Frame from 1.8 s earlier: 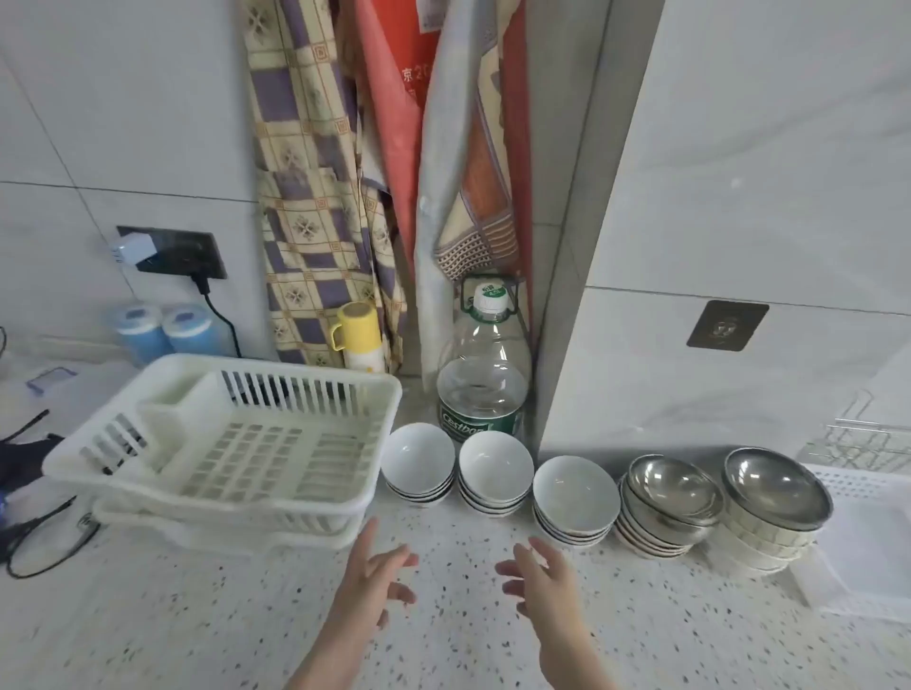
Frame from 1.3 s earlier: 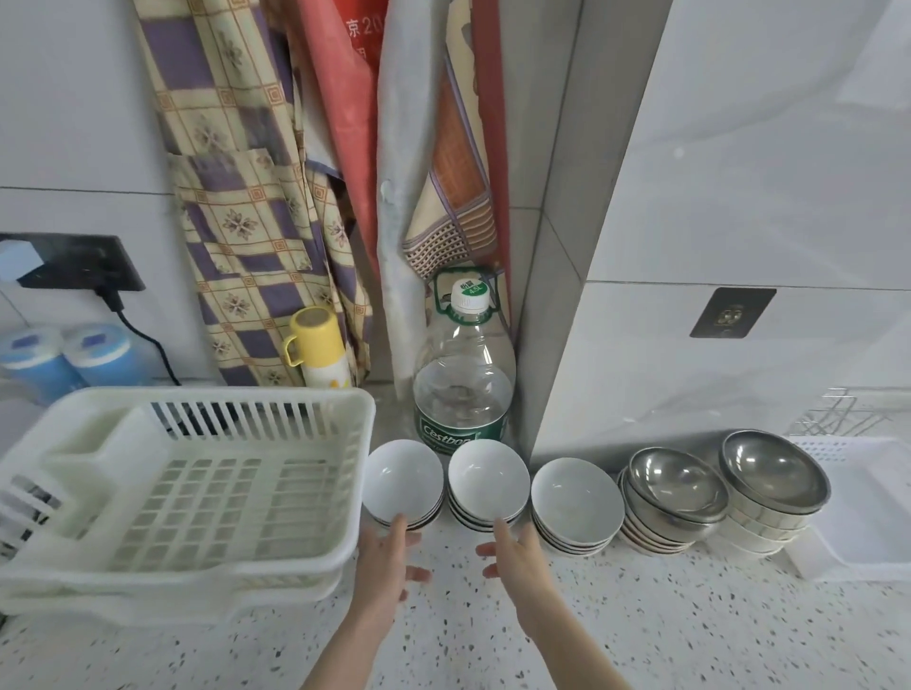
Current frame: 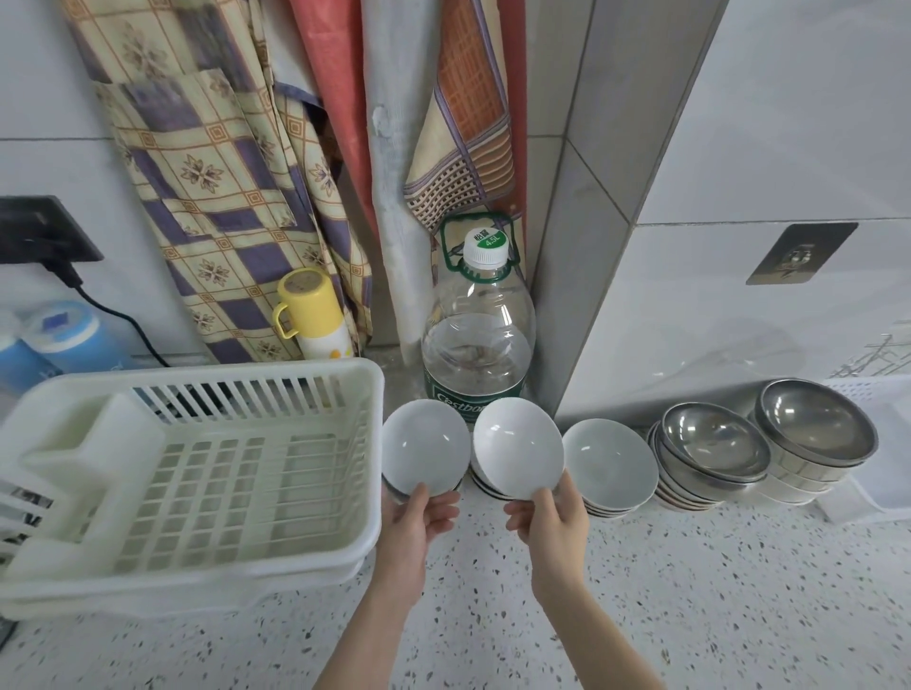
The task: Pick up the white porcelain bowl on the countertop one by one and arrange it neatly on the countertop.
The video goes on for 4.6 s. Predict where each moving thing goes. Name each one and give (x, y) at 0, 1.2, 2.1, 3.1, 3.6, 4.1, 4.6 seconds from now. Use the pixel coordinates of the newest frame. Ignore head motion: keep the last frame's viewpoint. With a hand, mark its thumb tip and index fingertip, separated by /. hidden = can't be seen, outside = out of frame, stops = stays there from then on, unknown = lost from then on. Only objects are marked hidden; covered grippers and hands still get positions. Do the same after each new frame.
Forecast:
white porcelain bowl: (424, 448) (438, 574) (422, 565) (432, 564) stops
white porcelain bowl: (518, 448) (555, 571) (526, 563) (515, 560) stops
left hand: (428, 483)/(422, 463) (434, 621)/(396, 564) (414, 600)/(382, 552) (423, 485)/(383, 473) (415, 480)/(395, 454) (410, 484)/(397, 461) (418, 494)/(438, 492)
right hand: (536, 499)/(528, 459) (591, 624)/(591, 560) (557, 608)/(552, 557) (521, 479)/(528, 496) (529, 484)/(529, 471) (528, 492)/(531, 459) (532, 502)/(522, 466)

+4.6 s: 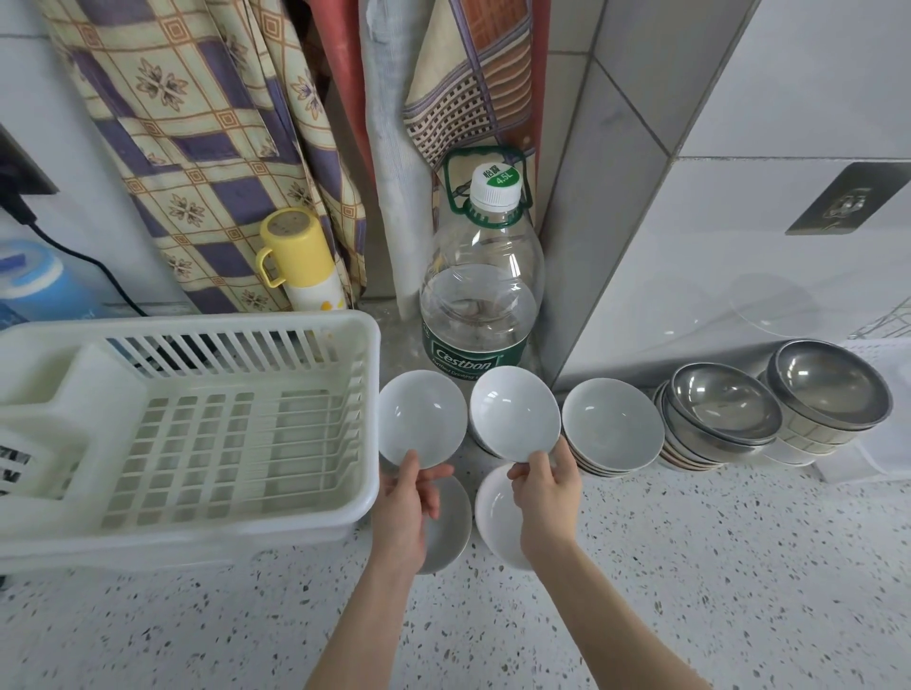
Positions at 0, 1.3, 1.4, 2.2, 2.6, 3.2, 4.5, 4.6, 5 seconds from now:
white porcelain bowl: (421, 418) outside outside outside (188, 625) stops
white porcelain bowl: (514, 414) (579, 609) (575, 626) (347, 657) (317, 616) (312, 604) (304, 611) (305, 609) (302, 602)
left hand: (416, 452)/(438, 451) outside outside outside/(134, 676) (164, 672)/(142, 611) (173, 645)/(143, 598) (166, 656)/(155, 599) (167, 656)/(151, 601) (155, 660)/(122, 616)
right hand: (534, 462)/(525, 425) (612, 661)/(586, 617) (614, 676)/(589, 622) outside/(390, 628) (360, 653)/(357, 592) (353, 638)/(350, 579) (346, 634)/(349, 579) (348, 632)/(348, 579) (357, 629)/(377, 589)

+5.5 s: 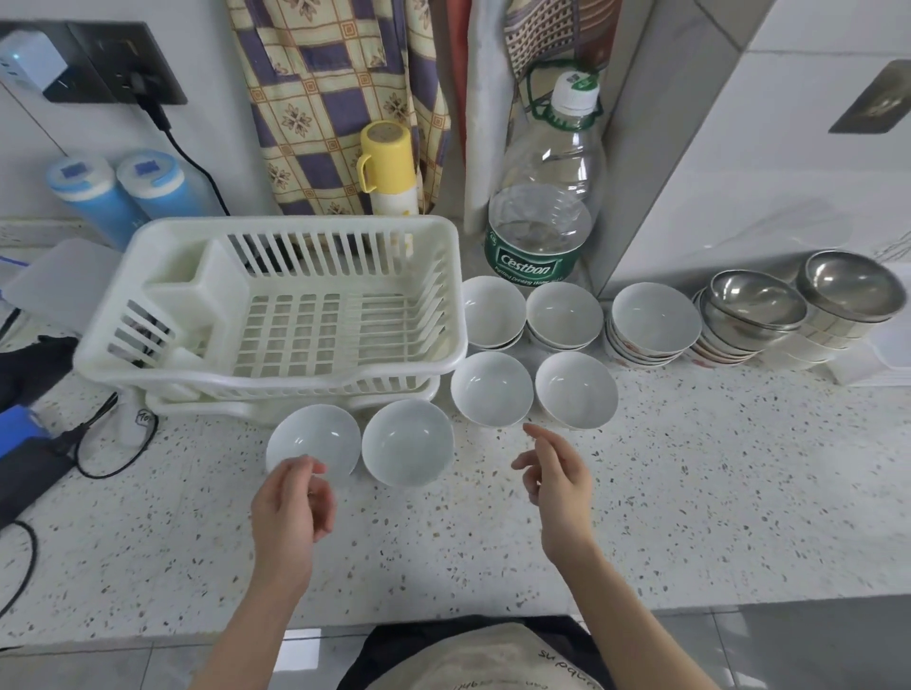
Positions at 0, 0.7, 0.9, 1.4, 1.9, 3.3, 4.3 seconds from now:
white porcelain bowl: (491, 310) (491, 310) (491, 310) (489, 310) (489, 309) (510, 336) (509, 495)
white porcelain bowl: (564, 314) (564, 314) (564, 314) (563, 315) (564, 315) (595, 336) (624, 491)
left hand: (309, 463)/(327, 477) (502, 341)/(482, 341) (504, 333)/(499, 342) (487, 344)/(473, 325) (492, 348)/(479, 319) (510, 374)/(498, 338) (489, 533)/(476, 481)
right hand: (538, 443)/(520, 428) (599, 342)/(589, 361) (591, 338)/(588, 356) (576, 334)/(582, 342) (585, 335)/(593, 329) (618, 374)/(621, 350) (660, 534)/(661, 496)

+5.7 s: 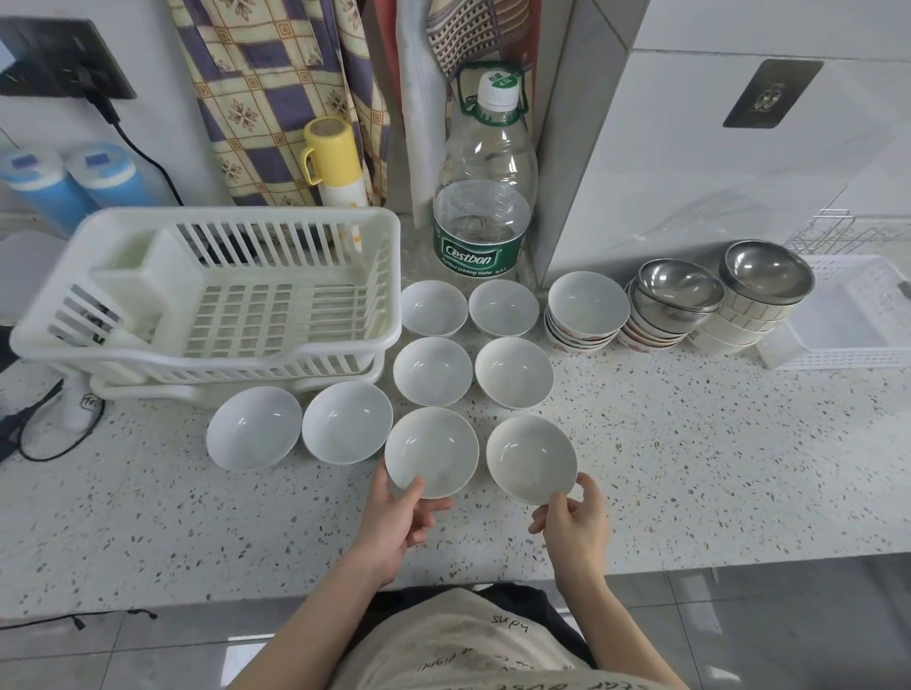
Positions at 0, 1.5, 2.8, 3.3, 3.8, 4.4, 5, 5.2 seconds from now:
white porcelain bowl: (531, 460) (521, 453) (549, 448) stops
white porcelain bowl: (588, 304) (588, 304) (588, 304) (588, 302) (557, 309) (544, 336) (530, 356) (527, 361)
left hand: (424, 478)/(410, 448) (429, 490)/(411, 460) (565, 321)/(523, 310) (561, 327)/(551, 293) (543, 341)/(527, 312) (530, 371)/(514, 337) (517, 392)/(500, 359) (514, 396)/(496, 365)
right hand: (559, 497)/(569, 467) (544, 488)/(545, 476) (649, 390)/(637, 393) (647, 384)/(632, 385) (616, 329)/(608, 331) (609, 334)/(597, 344) (610, 334)/(604, 334) (613, 329)/(602, 330)

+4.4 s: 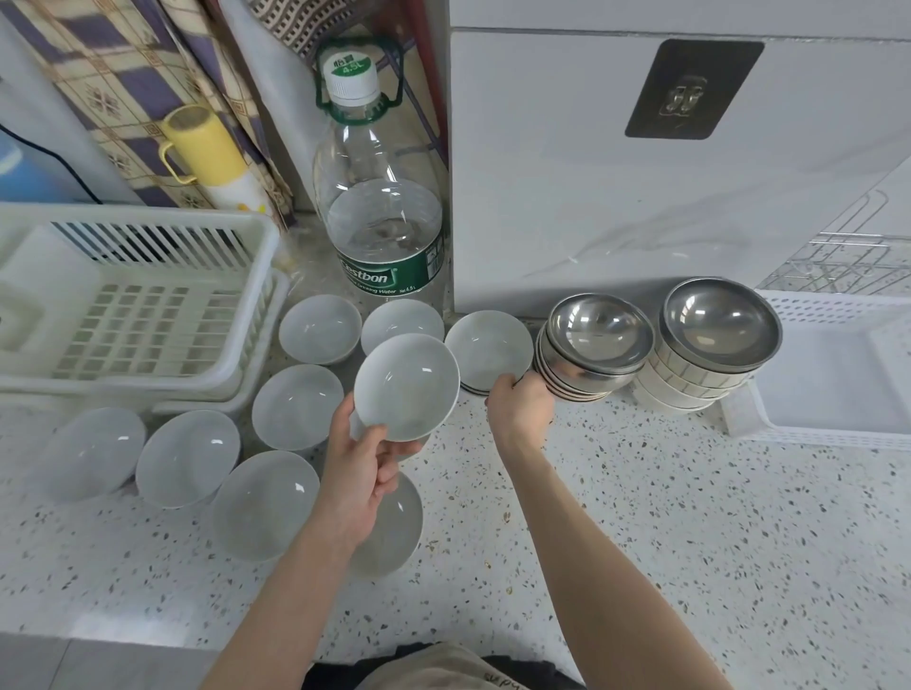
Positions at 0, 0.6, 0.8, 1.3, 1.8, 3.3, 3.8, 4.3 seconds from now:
white porcelain bowl: (406, 387) (384, 410) (377, 417) (364, 427) (352, 435) (352, 462) (354, 469) (443, 512)
white porcelain bowl: (488, 350) (488, 351) (487, 353) (481, 350) (510, 458) (484, 446) stops
left hand: (385, 427)/(375, 383) (364, 451)/(353, 409) (357, 457)/(346, 416) (347, 467)/(333, 429) (337, 476)/(322, 437) (334, 505)/(322, 463) (333, 512)/(320, 470) (395, 537)/(397, 480)
right hand: (513, 380)/(505, 388) (513, 382)/(516, 377) (516, 377)/(512, 372) (509, 379)/(515, 360) (539, 493)/(538, 449) (512, 469)/(514, 438) (502, 466)/(508, 439) (553, 498)/(528, 489)

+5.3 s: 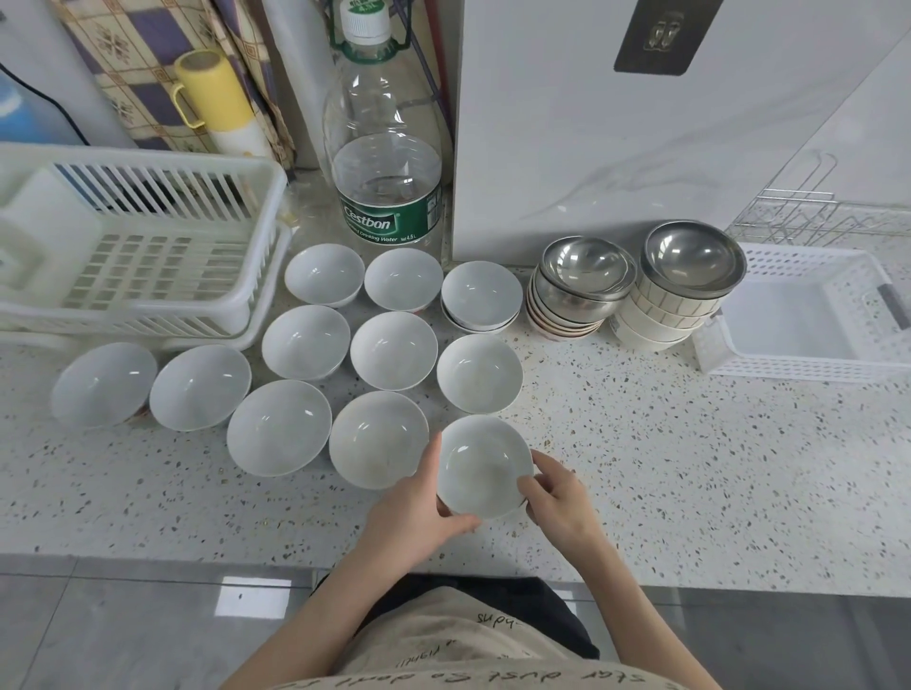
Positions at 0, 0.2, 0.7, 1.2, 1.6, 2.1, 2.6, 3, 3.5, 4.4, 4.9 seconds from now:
white porcelain bowl: (481, 294) (481, 294) (481, 294) (481, 294) (481, 294) (481, 293) (478, 291) (473, 278) (448, 337) (473, 390) (503, 404)
stainless steel bowl: (587, 269) (587, 269) (587, 269) (587, 269) (587, 269) (588, 268) (589, 274) (600, 262) (629, 295) (570, 387) (565, 380)
left hand: (482, 520)/(451, 422) (478, 515)/(443, 420) (475, 511)/(433, 420) (458, 340)/(443, 324) (457, 301)/(435, 280) (448, 311)/(452, 280) (444, 309)/(444, 276) (441, 312)/(434, 271) (417, 374)/(412, 325) (439, 429)/(430, 378) (469, 443)/(462, 392)
right hand: (523, 483)/(506, 451) (522, 480)/(505, 449) (515, 476)/(499, 451) (545, 378)/(532, 381) (630, 301)/(636, 302) (612, 286)/(640, 278) (619, 282)/(637, 281) (629, 287)/(638, 272) (649, 348)/(669, 314) (593, 413)/(613, 389) (597, 393)/(610, 377)

